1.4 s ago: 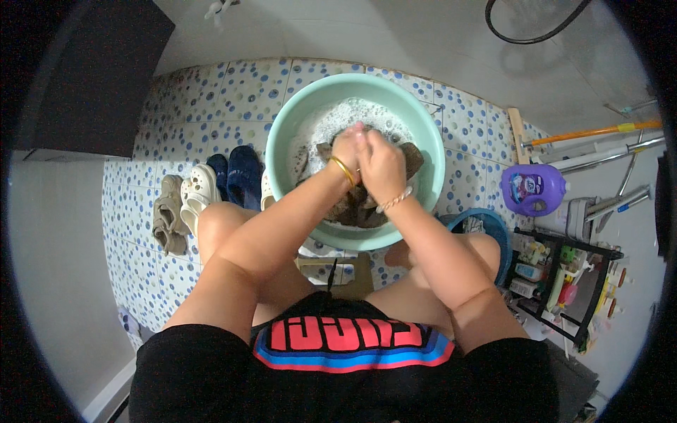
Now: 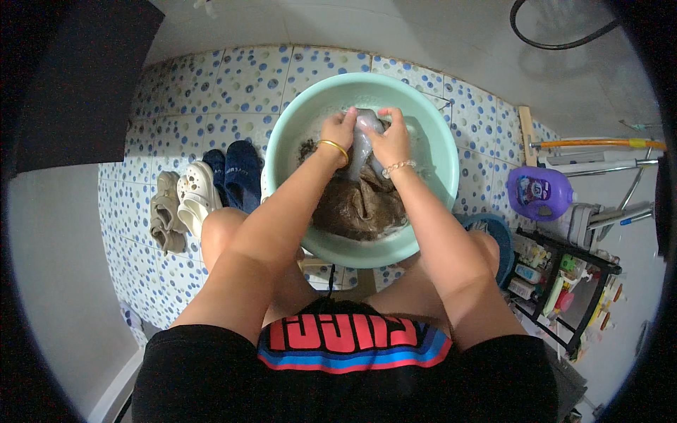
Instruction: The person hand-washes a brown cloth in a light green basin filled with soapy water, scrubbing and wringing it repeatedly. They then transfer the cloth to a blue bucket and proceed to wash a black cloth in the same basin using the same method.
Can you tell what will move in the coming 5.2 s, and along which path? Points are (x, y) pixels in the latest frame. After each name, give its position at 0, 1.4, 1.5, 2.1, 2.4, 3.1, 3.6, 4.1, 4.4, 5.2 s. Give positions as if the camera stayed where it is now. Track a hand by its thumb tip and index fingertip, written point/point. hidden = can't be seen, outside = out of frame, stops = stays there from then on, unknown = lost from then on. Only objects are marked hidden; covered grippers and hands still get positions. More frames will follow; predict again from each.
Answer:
brown cloth: (360, 199) (366, 226) (367, 227) (360, 181) (357, 196) (357, 200) (366, 196) (358, 180) (352, 183) (369, 171)
left hand: (355, 110)/(353, 115) (386, 136)/(389, 125) (384, 138)/(388, 129) (344, 128)/(337, 118) (332, 134)/(331, 125) (353, 104)/(361, 116) (371, 204)/(367, 160) (333, 187)/(353, 153) (338, 165)/(336, 155) (340, 191)/(348, 149)
right hand: (363, 128)/(376, 119) (365, 174)/(376, 175) (368, 170)/(378, 171) (374, 137)/(388, 125) (372, 147)/(383, 135) (349, 126)/(354, 138) (384, 187)/(400, 159) (365, 211)/(374, 166) (368, 189)/(377, 167) (400, 211)/(396, 176)

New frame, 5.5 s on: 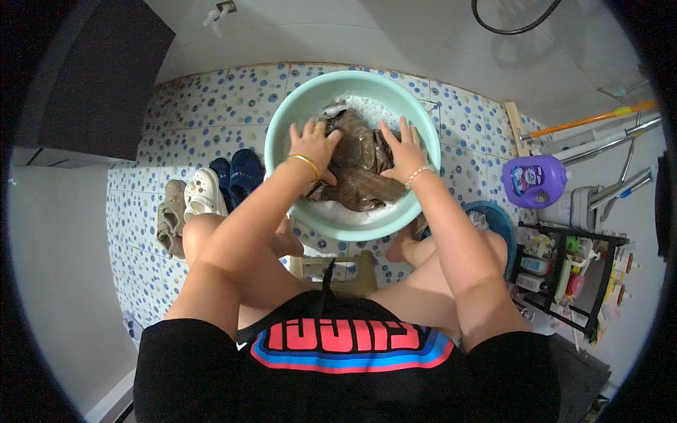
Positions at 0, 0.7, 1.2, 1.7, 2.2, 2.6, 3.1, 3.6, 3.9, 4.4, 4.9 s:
brown cloth: (358, 161) (356, 195) (361, 177) (353, 154) (355, 151) (333, 147) (350, 164) (345, 157) (334, 149) (336, 151) (339, 153)
left hand: (330, 187)/(341, 133) (342, 153)/(341, 135) (354, 165)/(351, 139) (384, 181)/(351, 130) (333, 119)/(327, 103) (309, 106)/(310, 95) (330, 159)/(339, 152) (303, 155)/(304, 152) (293, 157)/(296, 138) (300, 145)/(301, 131) (283, 146)/(268, 134)
right hand: (386, 173)/(381, 125) (365, 177)/(368, 171) (375, 132)/(378, 140) (371, 137)/(367, 141) (416, 136)/(423, 143) (383, 163)/(396, 158) (428, 144)/(433, 140) (407, 179)/(408, 162) (410, 173)/(391, 157) (400, 169)/(402, 165) (437, 137)/(442, 134)

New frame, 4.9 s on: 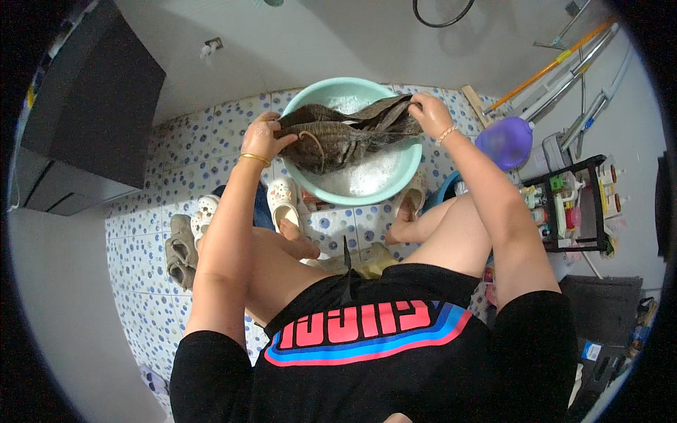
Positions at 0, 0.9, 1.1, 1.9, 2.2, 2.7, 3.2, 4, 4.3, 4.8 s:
brown cloth: (341, 135) (363, 103) (378, 102) (423, 37) (422, 30) (361, 66) (358, 92) (355, 104) (358, 100) (361, 92)
left hand: (294, 139)/(278, 132) (322, 38)/(316, 43) (401, 29)/(374, 21) outside outside (299, 32)/(302, 35) (321, 99)/(344, 117) (328, 99)/(344, 95) (339, 92)/(361, 93) (319, 78)/(354, 98)
right hand: (411, 106)/(415, 105) (433, 69)/(424, 72) (424, 22)/(414, 27) (360, 55)/(370, 40) (348, 77)/(353, 70) (391, 77)/(389, 73) (368, 79)/(365, 71) (374, 89)/(362, 83) (366, 78)/(351, 78) (375, 74)/(373, 68)

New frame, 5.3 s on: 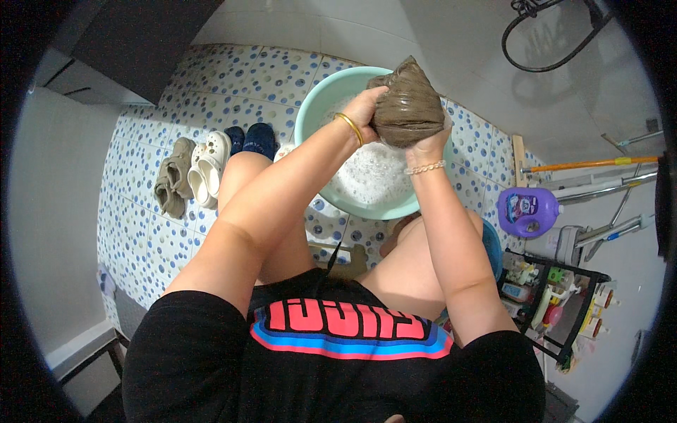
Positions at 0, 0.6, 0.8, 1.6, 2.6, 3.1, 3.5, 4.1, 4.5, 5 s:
brown cloth: (407, 106) (422, 105) (413, 96) (426, 100) (414, 98) (418, 98) (420, 96) (412, 87) (417, 99) (417, 75)
left hand: (390, 87)/(403, 91) (402, 94)/(399, 76) (394, 78)/(402, 82) (412, 87)/(404, 74) (402, 97)/(396, 72) (405, 98)/(400, 68) (408, 96)/(402, 66) (399, 81)/(406, 84) (404, 96)/(402, 71) (389, 55)/(387, 38)
right hand: (426, 99)/(422, 91) (445, 101)/(436, 89) (429, 105)/(450, 71) (449, 88)/(438, 82) (445, 85)/(425, 77) (447, 86)/(424, 73) (454, 92)/(426, 78) (440, 81)/(427, 76) (445, 95)/(425, 82) (450, 85)/(422, 67)

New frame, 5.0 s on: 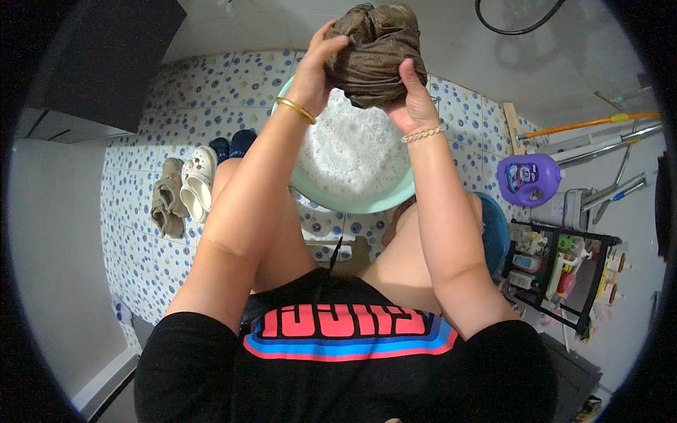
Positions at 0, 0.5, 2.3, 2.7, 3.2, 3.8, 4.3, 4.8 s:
brown cloth: (376, 55) (505, 82) (464, 270) stops
black speckled cloth: hidden hidden (427, 226) (488, 268) (569, 277) (587, 310) (640, 284) (473, 71)
left hand: (343, 39)/(342, 22) (318, 68)/(337, 65) (457, 257)/(452, 249) (464, 266)/(479, 238) (502, 264)/(516, 219) unknown
right hand: (416, 59)/(386, 45) (563, 135)/(548, 102) (428, 238)/(430, 234) (484, 291)/(491, 281) (591, 323)/(604, 301) (575, 348)/(583, 334) (616, 219)/(608, 218) (510, 58)/(520, 36)

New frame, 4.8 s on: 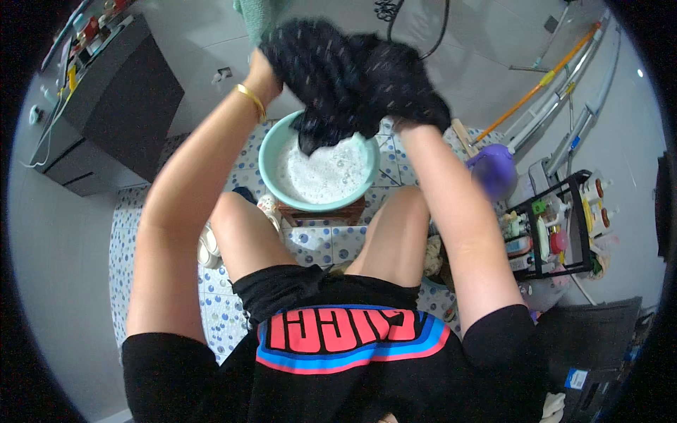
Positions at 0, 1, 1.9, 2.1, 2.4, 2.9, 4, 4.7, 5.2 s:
black speckled cloth: (354, 82) (315, 174) (316, 168) (309, 177) (314, 182) (320, 200) (315, 178) (311, 176) (328, 173)
left hand: (283, 32)/(303, 26) (313, 189)/(316, 155) (307, 165)/(303, 135) (294, 180)/(301, 157) (303, 191)/(308, 161) (305, 179)/(302, 178) (309, 182)/(302, 154) (302, 144)/(309, 150) (323, 137)/(324, 147)
right hand: (365, 65)/(371, 51) (324, 189)/(324, 149) (313, 145)/(317, 141) (315, 175)/(319, 171) (324, 188)/(318, 150) (336, 177)/(340, 176) (322, 180)/(331, 146) (312, 140)/(320, 141) (329, 141)/(334, 138)

